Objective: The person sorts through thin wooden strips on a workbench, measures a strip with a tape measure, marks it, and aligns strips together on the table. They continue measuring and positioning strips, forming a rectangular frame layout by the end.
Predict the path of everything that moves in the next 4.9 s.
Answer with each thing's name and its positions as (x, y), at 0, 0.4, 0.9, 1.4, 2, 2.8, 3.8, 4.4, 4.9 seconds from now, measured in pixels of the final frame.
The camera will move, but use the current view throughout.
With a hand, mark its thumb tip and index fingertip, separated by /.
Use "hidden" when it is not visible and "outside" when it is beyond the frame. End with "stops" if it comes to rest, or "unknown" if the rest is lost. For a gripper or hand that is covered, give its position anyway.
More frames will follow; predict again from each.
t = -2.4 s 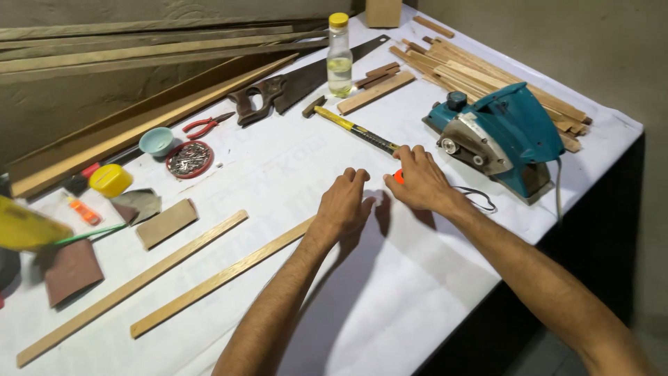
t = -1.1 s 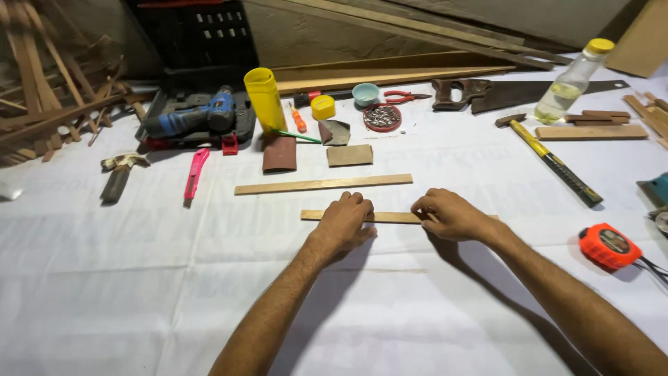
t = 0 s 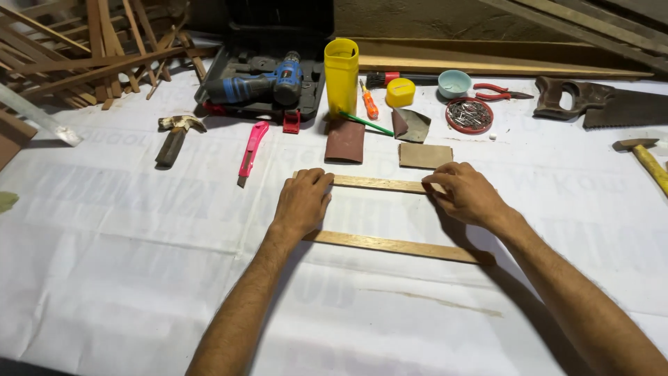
long golden wooden strip: (386, 245) (386, 245) (368, 242) (380, 248) (425, 264) (425, 264) (373, 257) (376, 247) (376, 247)
long pale wooden strip: (381, 185) (400, 171) (407, 174) (407, 174) (407, 174) (417, 173) (427, 170) stops
left hand: (329, 196)/(331, 177) (344, 175)/(341, 170) (316, 232)/(303, 199) (329, 260)/(321, 244) (322, 196)/(312, 177) (337, 187)/(329, 176) (313, 256)/(323, 224) stops
right hand: (441, 200)/(427, 182) (453, 186)/(446, 172) (399, 253)/(393, 227) (440, 264)/(427, 248) (468, 204)/(470, 189) (502, 189)/(501, 182) (432, 293)/(420, 254) (442, 273)/(445, 259) (442, 273)/(444, 258)

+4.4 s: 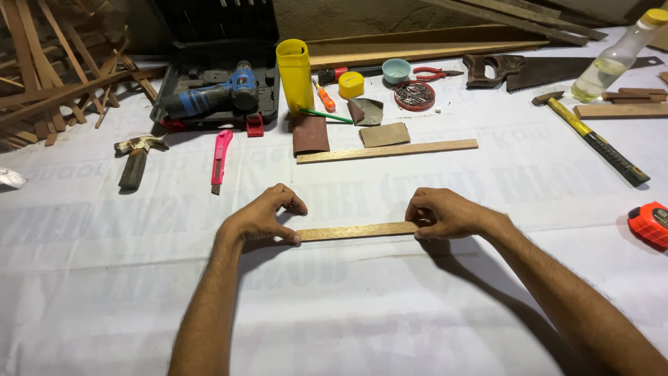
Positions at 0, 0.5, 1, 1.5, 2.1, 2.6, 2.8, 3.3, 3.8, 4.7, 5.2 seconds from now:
orange tape measure: (651, 226) (651, 226) (651, 226) (651, 226) outside (598, 165) (523, 150) (389, 138) (407, 146) (453, 118) (518, 120)
long golden wooden strip: (353, 232) (353, 232) (391, 230) stops
left hand: (299, 247)/(304, 214) (300, 246)/(301, 215) (372, 200)/(363, 185) (531, 202)/(526, 182) (581, 194)/(575, 178) (550, 159)/(533, 156) (480, 149)/(467, 157) (352, 143)/(342, 146) (290, 159)/(284, 160) (324, 139)/(319, 141) (397, 135)/(390, 135)
right hand: (417, 238)/(416, 225) (416, 238)/(416, 224) (438, 220)/(438, 194) (599, 224)/(605, 196) (650, 239)/(660, 198) (609, 187)/(558, 163) (518, 161)/(492, 151) (380, 155)/(372, 136) (397, 154)/(393, 155) (440, 119)/(433, 127) (499, 132)/(504, 123)

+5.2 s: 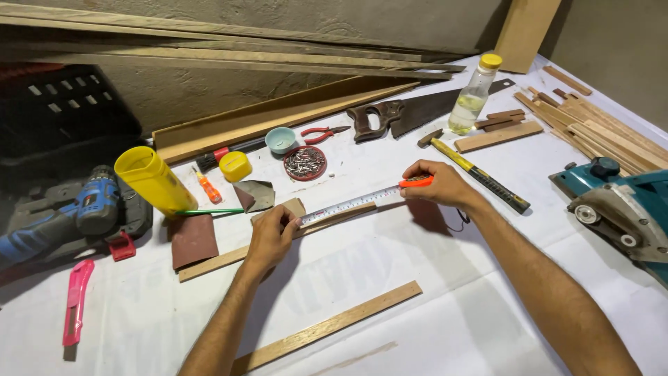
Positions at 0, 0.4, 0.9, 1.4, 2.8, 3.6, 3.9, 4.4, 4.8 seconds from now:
orange tape measure: (416, 184) (418, 188) (426, 186) (456, 216) (518, 252) stops
long golden wooden strip: (324, 328) (324, 328) (324, 328) (324, 328) (324, 328) (303, 340) stops
left hand: (298, 220)/(290, 221) (306, 219)/(299, 222) (313, 210)/(309, 212) (429, 220)/(421, 215) (295, 310)/(285, 285) (291, 368)/(271, 355) (290, 361)/(269, 347) (256, 291)/(237, 270) (257, 290)/(238, 271)
right hand: (403, 195)/(406, 181) (405, 202)/(406, 188) (413, 198)/(414, 184) (449, 226)/(444, 209) (334, 292)/(339, 268) (316, 354)/(303, 339) (315, 353)/(304, 335) (307, 250)/(310, 236) (314, 237)/(315, 230)

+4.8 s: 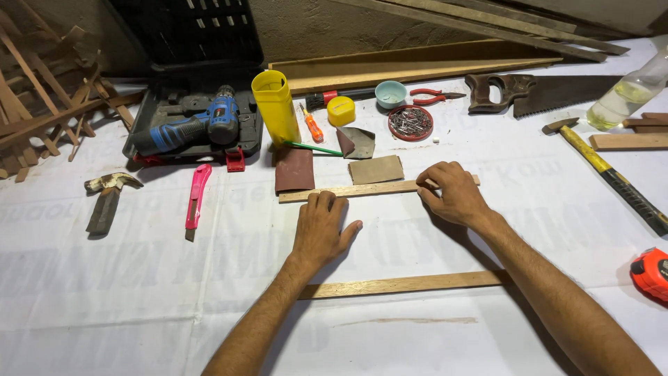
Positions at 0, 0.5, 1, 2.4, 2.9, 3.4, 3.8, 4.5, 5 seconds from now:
long golden wooden strip: (402, 284) (402, 284) (392, 281) (384, 271) stops
left hand: (358, 226)/(344, 204) (360, 240)/(348, 221) (370, 294)/(350, 276) (399, 220)/(387, 203) (520, 151)/(502, 123) outside outside outside outside
right hand: (421, 192)/(422, 185) (423, 217)/(427, 209) (445, 291)/(442, 278) (484, 220)/(479, 210) (624, 161)/(612, 145) outside outside outside outside

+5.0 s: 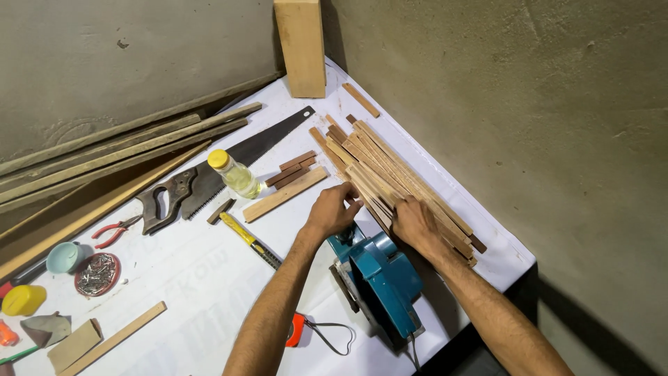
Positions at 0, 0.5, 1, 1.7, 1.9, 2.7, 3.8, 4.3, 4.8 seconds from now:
short wooden strip: (384, 209) (362, 189) (179, 283) outside outside outside outside outside outside
left hand: (361, 204)/(355, 199) (339, 181)/(321, 164) (115, 283)/(130, 237) outside outside outside outside outside outside/(131, 367)
right hand: (403, 220)/(401, 209) (383, 208)/(381, 200) (239, 299)/(231, 294) outside outside outside outside outside outside/(161, 375)

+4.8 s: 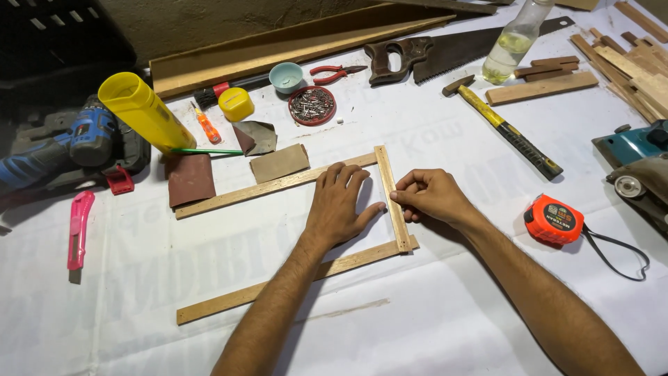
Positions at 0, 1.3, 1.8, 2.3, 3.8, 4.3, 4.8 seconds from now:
short wooden strip: (392, 198) (405, 205) (402, 205) (401, 209) (401, 198) (402, 188) (402, 188)
left hand: (383, 208)/(365, 177) (404, 225)/(392, 176) (402, 224)/(389, 176) (401, 229)/(388, 179) (403, 218)/(388, 167) (385, 185)/(378, 147) (592, 105)/(594, 72)
right hand: (393, 193)/(396, 194) (407, 201)/(412, 192) (402, 203)/(406, 194) (394, 199)/(405, 193) (394, 185)/(412, 186) (415, 185)/(430, 185) (659, 115)/(656, 111)

